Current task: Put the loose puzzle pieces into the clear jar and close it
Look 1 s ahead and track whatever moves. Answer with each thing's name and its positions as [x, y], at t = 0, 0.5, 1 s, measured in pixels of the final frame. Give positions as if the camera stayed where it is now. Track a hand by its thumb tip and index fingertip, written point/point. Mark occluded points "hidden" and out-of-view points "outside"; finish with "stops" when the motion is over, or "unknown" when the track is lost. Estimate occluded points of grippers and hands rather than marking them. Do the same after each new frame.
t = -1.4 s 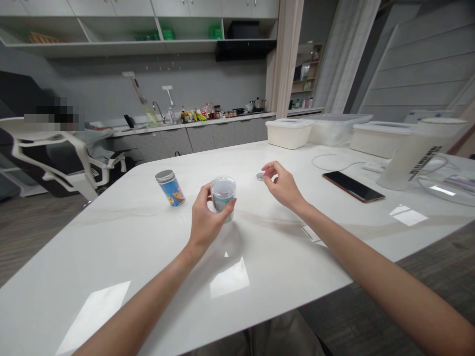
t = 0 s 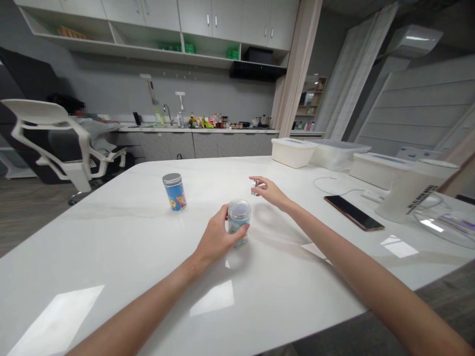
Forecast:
round silver jar lid: [258, 184] [243, 195] [240, 205]
right hand: [253, 190]/[249, 181] [246, 202]/[242, 193] [246, 214]/[235, 206]

